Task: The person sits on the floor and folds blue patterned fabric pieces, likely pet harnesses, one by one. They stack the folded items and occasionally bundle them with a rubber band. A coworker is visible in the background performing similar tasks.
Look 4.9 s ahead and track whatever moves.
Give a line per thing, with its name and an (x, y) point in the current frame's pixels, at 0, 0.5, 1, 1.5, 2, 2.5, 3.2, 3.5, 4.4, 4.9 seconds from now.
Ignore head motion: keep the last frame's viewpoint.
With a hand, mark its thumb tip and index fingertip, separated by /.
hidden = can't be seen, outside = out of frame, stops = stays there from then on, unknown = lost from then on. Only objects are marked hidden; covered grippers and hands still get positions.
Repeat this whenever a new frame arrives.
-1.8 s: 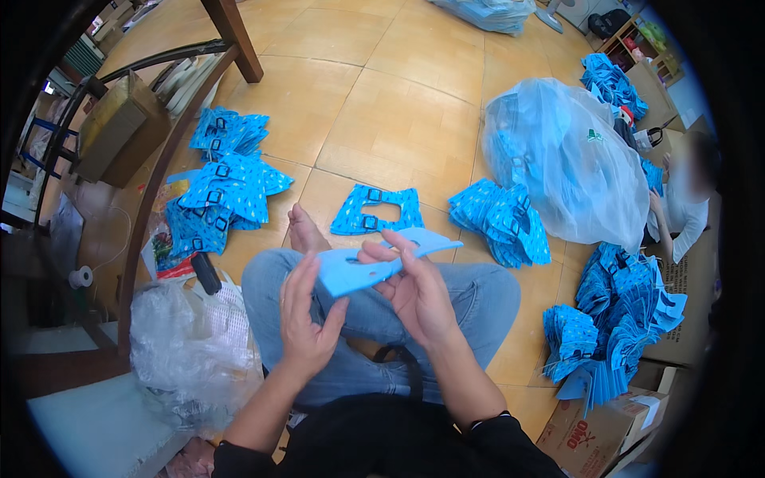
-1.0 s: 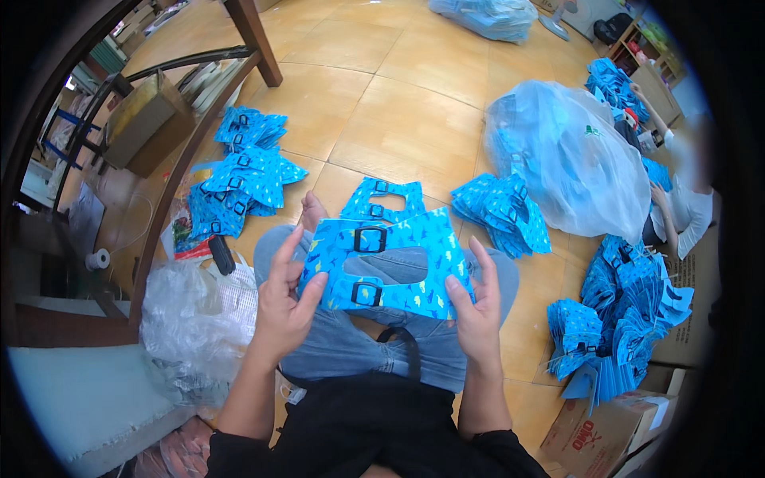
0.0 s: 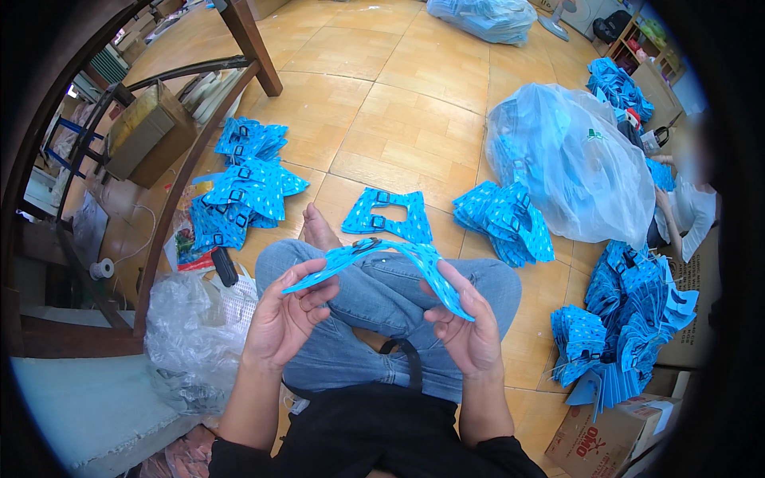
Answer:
blue patterned fabric piece with buckles: (382, 252) (385, 252) (378, 281) (383, 276) (392, 320) (392, 302) (490, 243) (534, 238) (513, 236) (504, 221)
left hand: (281, 273)/(319, 261) (322, 290)/(327, 281) (372, 330)/(370, 324) (359, 318)/(338, 271) (383, 328)/(395, 299) (336, 309)/(350, 284) (270, 270)/(279, 260) (277, 252)/(268, 242) stops
right hand: (467, 291)/(440, 264) (455, 282)/(463, 259) (412, 289)/(412, 284) (403, 307)/(405, 293) (419, 289)/(418, 289) (468, 264)/(459, 261) (524, 259)/(519, 250) (566, 256)/(561, 250) (530, 248)/(547, 251) (532, 235)/(542, 238)

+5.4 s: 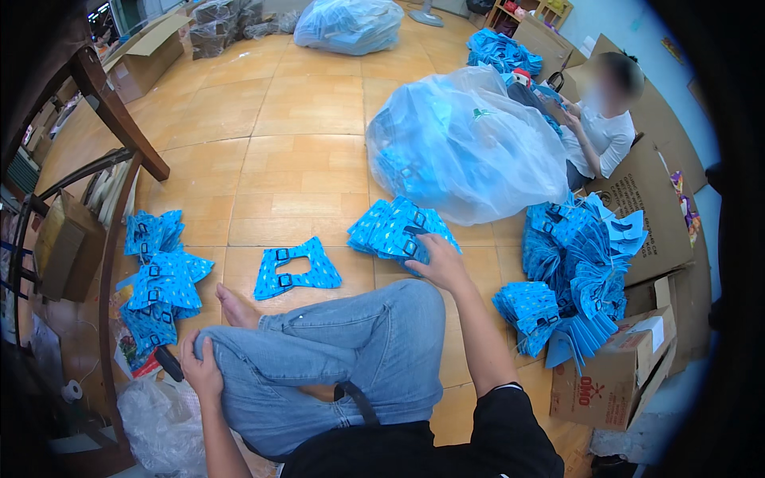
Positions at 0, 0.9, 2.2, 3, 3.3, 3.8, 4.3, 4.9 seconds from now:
blue patterned fabric piece with buckles: (412, 234) (407, 230) (296, 340) (311, 344) (303, 342) (294, 328) (305, 362) (325, 321)
right hand: (412, 263)/(421, 234) (397, 256)/(401, 231) (353, 332)/(348, 324) (372, 331)/(369, 315) (362, 334)/(351, 323) (315, 380)/(316, 340) (337, 353)/(321, 349) (366, 328)/(344, 326)

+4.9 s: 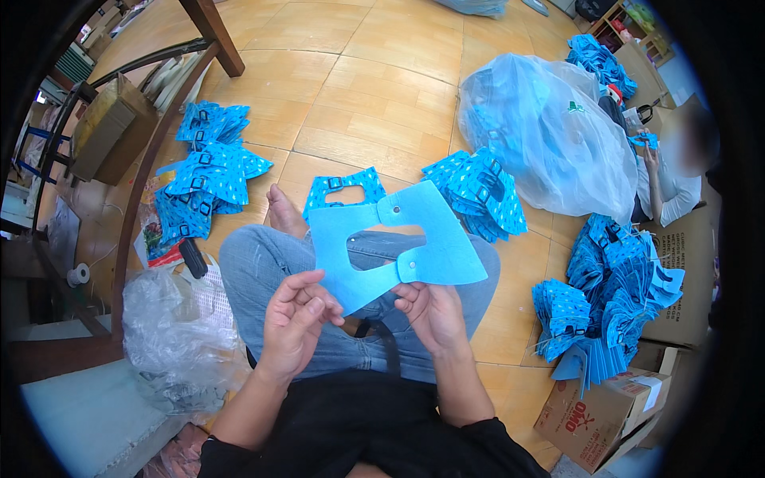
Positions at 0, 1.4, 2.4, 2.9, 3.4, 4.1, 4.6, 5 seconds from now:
blue patterned fabric piece with buckles: (392, 246) (358, 296) (371, 264) (461, 203) (491, 182) stops
blue patterned fabric piece with buckles: (344, 194) (344, 194) (344, 194) (344, 194) (344, 194) (344, 194) (353, 186) (340, 246)
left hand: (316, 304)/(320, 274) (332, 301)/(345, 274) (287, 276)/(292, 257) (260, 243)/(255, 232) (263, 242)/(255, 233) (268, 242)/(261, 234) (273, 243)/(261, 227) (283, 261)/(259, 221)
right hand: (427, 268)/(405, 259) (356, 310)/(373, 269) (426, 276)/(421, 268) (503, 241)/(514, 218) (524, 215)/(535, 207) (387, 206)/(396, 189) (412, 203)/(408, 194) (427, 268)/(410, 260)

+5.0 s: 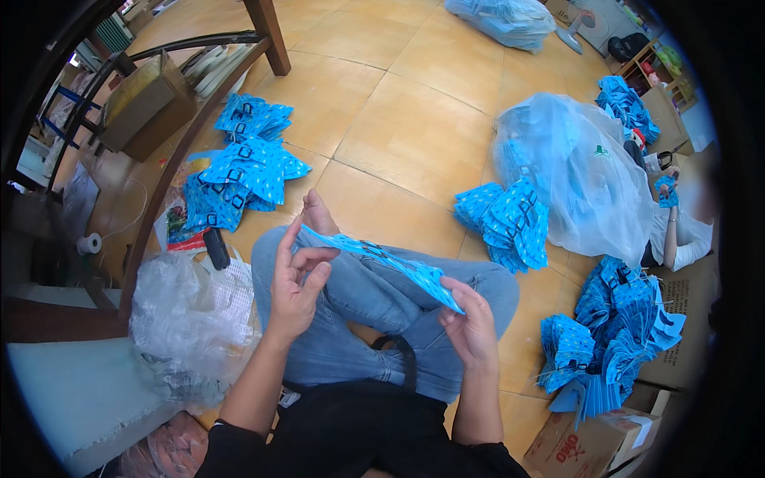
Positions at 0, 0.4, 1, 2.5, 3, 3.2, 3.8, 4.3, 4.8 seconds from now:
blue patterned fabric piece with buckles: (382, 259) (386, 269) (385, 262) (378, 290) (380, 285) (371, 280) (407, 310) (395, 337) (384, 296)
left hand: (326, 266)/(305, 224) (314, 267)/(315, 261) (302, 274)/(306, 263) (380, 322)/(385, 292) (375, 318)/(377, 286) (361, 304)/(366, 276) (399, 338)/(410, 314) (399, 334)/(414, 320) (379, 310)/(383, 282)
right hand: (458, 290)/(443, 281) (485, 295)/(454, 289) (470, 301)/(457, 280) (407, 310)/(407, 288) (408, 318)/(408, 294) (386, 335)/(400, 295) (434, 299)/(429, 287) (425, 298)/(413, 298) (385, 328)/(400, 288)

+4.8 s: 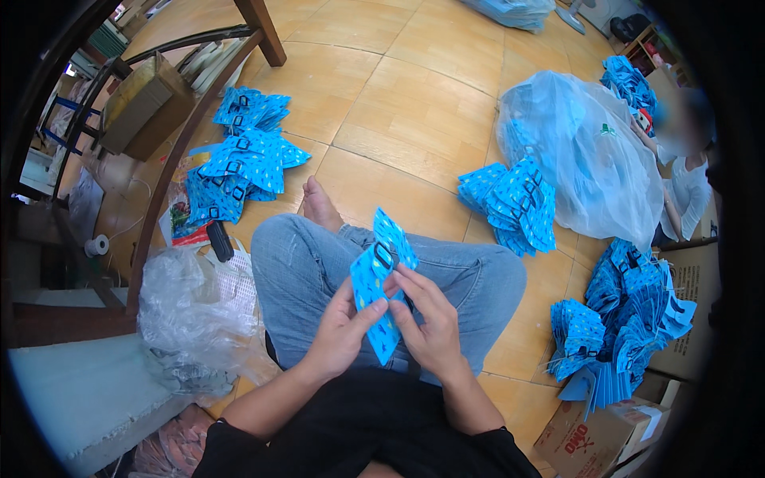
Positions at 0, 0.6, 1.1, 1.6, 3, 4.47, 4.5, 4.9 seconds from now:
blue patterned fabric piece with buckles: (382, 281) (369, 279) (377, 295) (392, 263) (525, 199) hidden hidden hidden
stack of blue patterned fabric pieces: (510, 207) (510, 207) (510, 207) (510, 207) (510, 207) (403, 178) (402, 181) (412, 174)
left hand: (376, 296)/(381, 267) (388, 312)/(385, 276) (391, 311)/(395, 285) (337, 284)/(341, 267) (359, 253)/(362, 243) (395, 162)/(386, 162) (392, 166)/(383, 164) (401, 165)/(374, 153)
right hand: (383, 314)/(398, 272) (406, 301)/(408, 283) (422, 286)/(413, 283) (457, 274)/(457, 252) (553, 228)/(562, 224) (427, 165)/(423, 181) (427, 169)/(428, 182) (448, 159)/(450, 163)

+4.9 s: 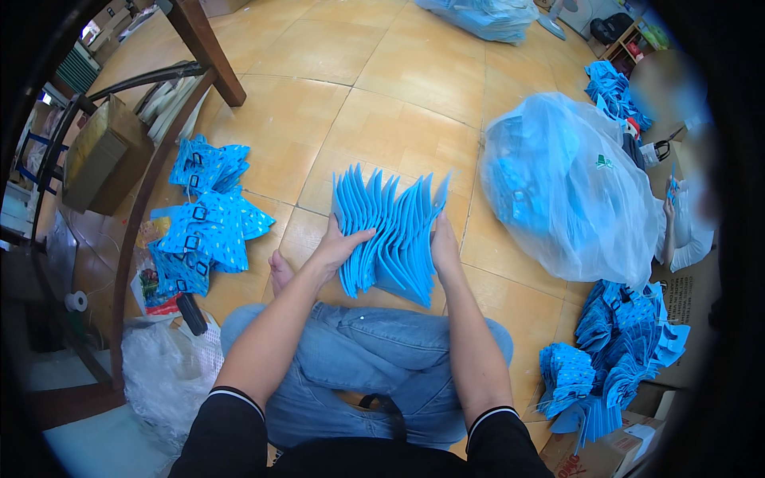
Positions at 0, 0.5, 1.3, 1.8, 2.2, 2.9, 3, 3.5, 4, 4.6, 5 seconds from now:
stack of blue patterned fabric pieces: (387, 235) (377, 239) (364, 264) (351, 263) (347, 267) (359, 254) (361, 254) (357, 257) stops
thin pale tying band: hidden hidden hidden hidden hidden (232, 343) (228, 347) (349, 332) (361, 316) (358, 308) (343, 304)
left hand: (375, 231)/(345, 211) (372, 239)/(351, 210) (361, 274)/(335, 235) (339, 258)/(318, 244) (326, 296)/(317, 280) (247, 368)/(243, 364) (233, 366)/(232, 362) (299, 270)/(294, 263) (332, 271)/(337, 271) (332, 265)/(338, 261) (307, 261)/(299, 254)
right hand: (428, 215)/(430, 215) (398, 239)/(402, 227) (372, 269)/(372, 251) (366, 265)/(362, 253) (370, 260)/(368, 254) (383, 254)/(379, 259) (382, 254)/(378, 259) (378, 256)/(375, 260) (374, 257)/(369, 262) stops

